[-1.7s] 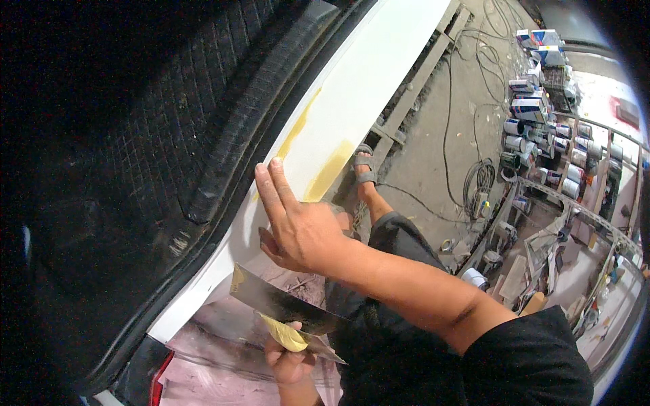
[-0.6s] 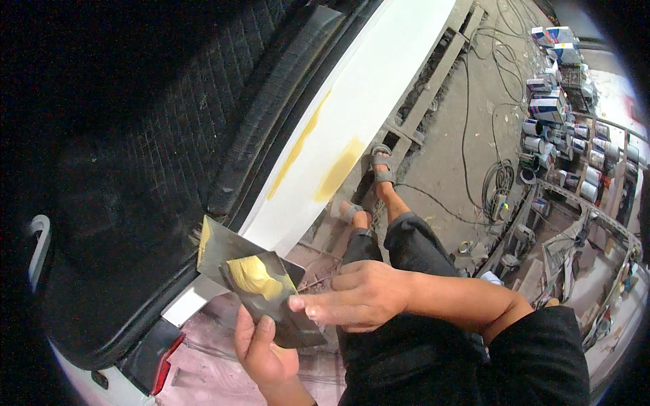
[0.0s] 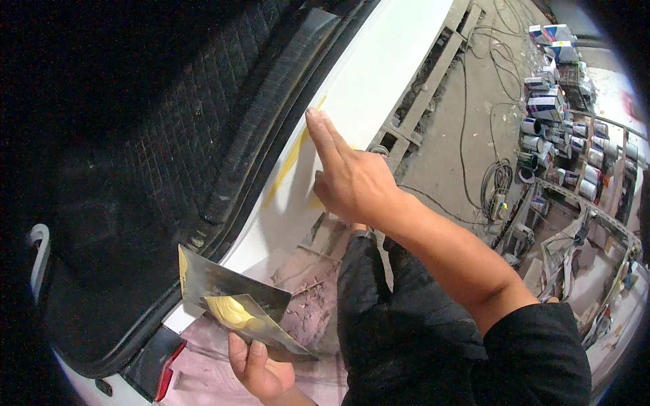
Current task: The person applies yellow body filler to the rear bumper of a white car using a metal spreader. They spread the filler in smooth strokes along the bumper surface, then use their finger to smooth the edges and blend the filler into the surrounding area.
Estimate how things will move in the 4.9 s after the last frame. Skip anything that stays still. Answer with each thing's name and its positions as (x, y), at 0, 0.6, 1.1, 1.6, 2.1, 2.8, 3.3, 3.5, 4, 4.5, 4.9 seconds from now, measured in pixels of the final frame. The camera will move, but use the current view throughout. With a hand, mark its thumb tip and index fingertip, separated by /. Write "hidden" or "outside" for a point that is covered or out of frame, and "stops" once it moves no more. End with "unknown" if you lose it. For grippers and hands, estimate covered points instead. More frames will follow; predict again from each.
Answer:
pair of metal spreaders with yellow filler: (240, 307) (234, 314) (233, 316) (233, 315) (219, 312) (248, 260) (270, 217) (272, 211) (283, 208) (283, 215) (280, 226)
left hand: (256, 342)/(230, 309) (248, 352)/(231, 319) (249, 353)/(226, 319) (251, 354)/(234, 320) (242, 354)/(218, 321) (272, 302)/(254, 266) (296, 270)/(269, 229) (301, 264)/(268, 216) (312, 261)/(286, 218) (311, 269)/(280, 224) (308, 279)/(274, 231)
right hand: (324, 180)/(317, 113) (279, 250)/(258, 196) (307, 220)/(308, 152) (293, 201)/(291, 132) (271, 277)/(242, 232) (353, 288)/(299, 235) (434, 177)/(380, 115) (457, 101)/(402, 69) (398, 51)/(396, 15) (357, 103)/(362, 47) (339, 143)/(340, 76)

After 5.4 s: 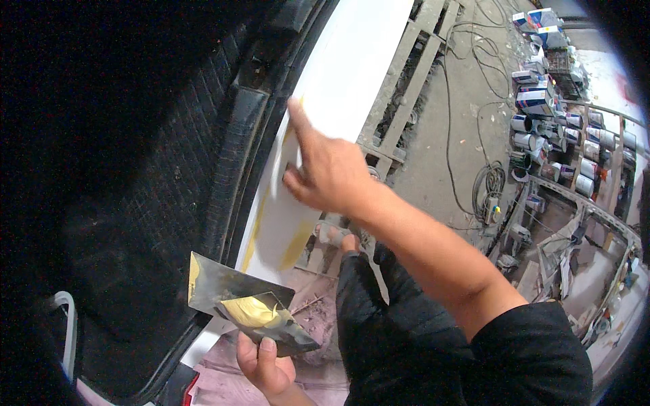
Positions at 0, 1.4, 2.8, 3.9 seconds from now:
pair of metal spreaders with yellow filler: (249, 306) (226, 292) (234, 306) (235, 303)
left hand: (270, 343)/(248, 306) (247, 322)/(231, 298) (252, 334)/(237, 310) (252, 332)/(237, 307)
right hand: (294, 171)/(300, 101) (311, 291)/(287, 228) (281, 235)/(268, 182) (280, 206)/(279, 140)

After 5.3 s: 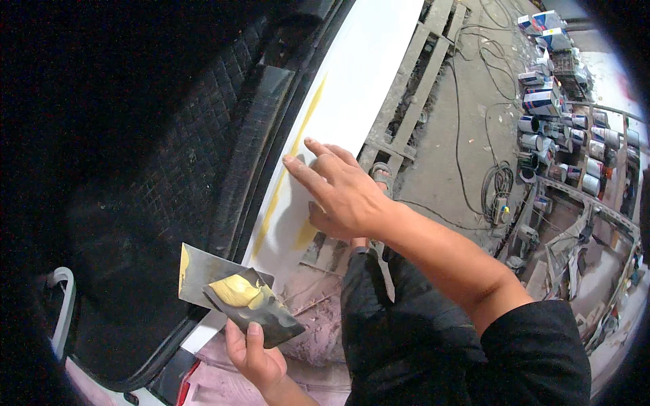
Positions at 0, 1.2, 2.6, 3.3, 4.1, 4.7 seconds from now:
pair of metal spreaders with yellow filler: (237, 293) (243, 259) (289, 147) (277, 153) (269, 157) (274, 153)
left hand: (256, 325)/(238, 297) (264, 295)/(250, 261) (311, 191)/(286, 155) (296, 198)/(275, 160) (287, 199)/(266, 164) (293, 196)/(273, 160)
right hand: (318, 203)/(290, 158) (333, 283)/(281, 240) (380, 30)/(378, 10) (352, 90)/(349, 47) (361, 71)/(367, 26) (363, 51)/(374, 11)

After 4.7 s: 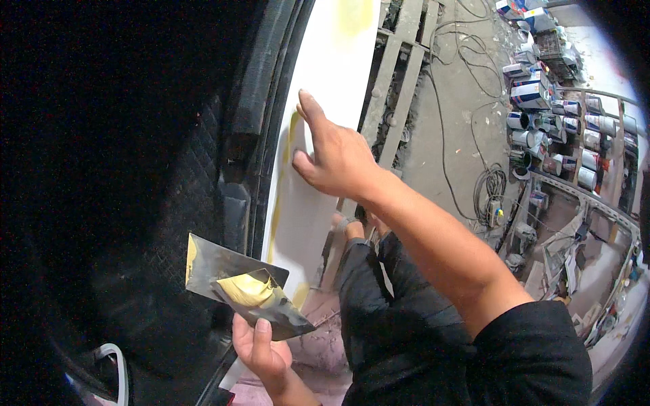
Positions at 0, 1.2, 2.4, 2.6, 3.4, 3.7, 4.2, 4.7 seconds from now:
right hand: (300, 159)/(304, 99) (312, 272)/(292, 209) (299, 230)/(286, 179) (295, 242)/(279, 195) (296, 235)/(285, 180) (285, 207)/(281, 147) (290, 256)/(275, 203) (291, 171)/(294, 106)

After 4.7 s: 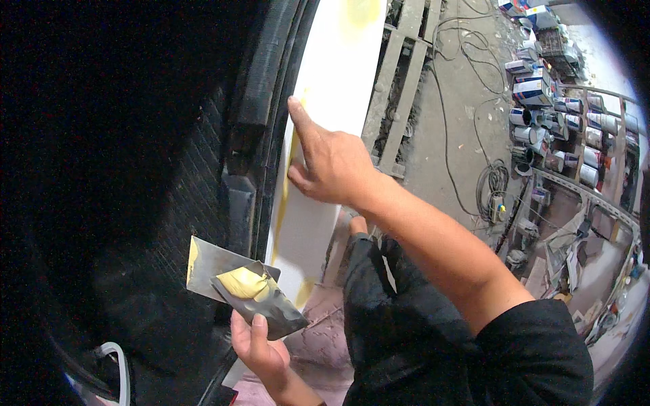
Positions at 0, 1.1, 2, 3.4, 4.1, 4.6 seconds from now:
pair of metal spreaders with yellow filler: (244, 286) (230, 294) (271, 214) (262, 222) stops
left hand: (259, 316)/(243, 289) (248, 328)/(233, 296) (292, 262)/(274, 226) (280, 263)/(261, 229) (278, 267)/(259, 235) (280, 260)/(263, 226)
right hand: (297, 166)/(300, 102) (335, 296)/(302, 241) (401, 138)/(363, 92) (334, 142)/(330, 85) (318, 145)/(322, 87) (342, 217)/(325, 148)

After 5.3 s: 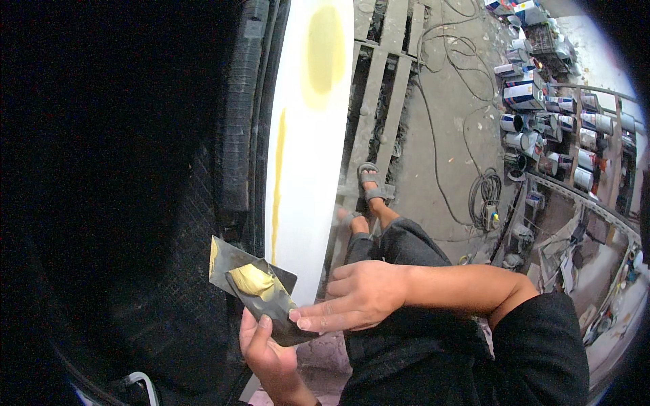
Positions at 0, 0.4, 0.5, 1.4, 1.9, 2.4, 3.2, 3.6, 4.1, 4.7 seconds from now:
pair of metal spreaders with yellow filler: (259, 286) (217, 302) (218, 302) (214, 306) (220, 301) (229, 287) (260, 187) (243, 192) (236, 206) (235, 209)
left hand: (267, 318)/(258, 285) (229, 331)/(218, 306) (229, 330)/(216, 305) (225, 334)/(216, 307) (233, 330)/(218, 299) (245, 319)/(231, 289) (283, 228)/(267, 200) (265, 227)/(246, 204) (252, 241)/(239, 217) (249, 243)/(237, 219)
right hand: (339, 324)/(301, 319) (325, 218)/(291, 171) (315, 174)/(291, 115) (287, 267)/(265, 216) (322, 290)/(296, 244) (332, 279)/(280, 237) (400, 166)/(338, 115) (354, 62)/(331, 28) (312, 95)/(292, 48) (306, 147)/(283, 97)

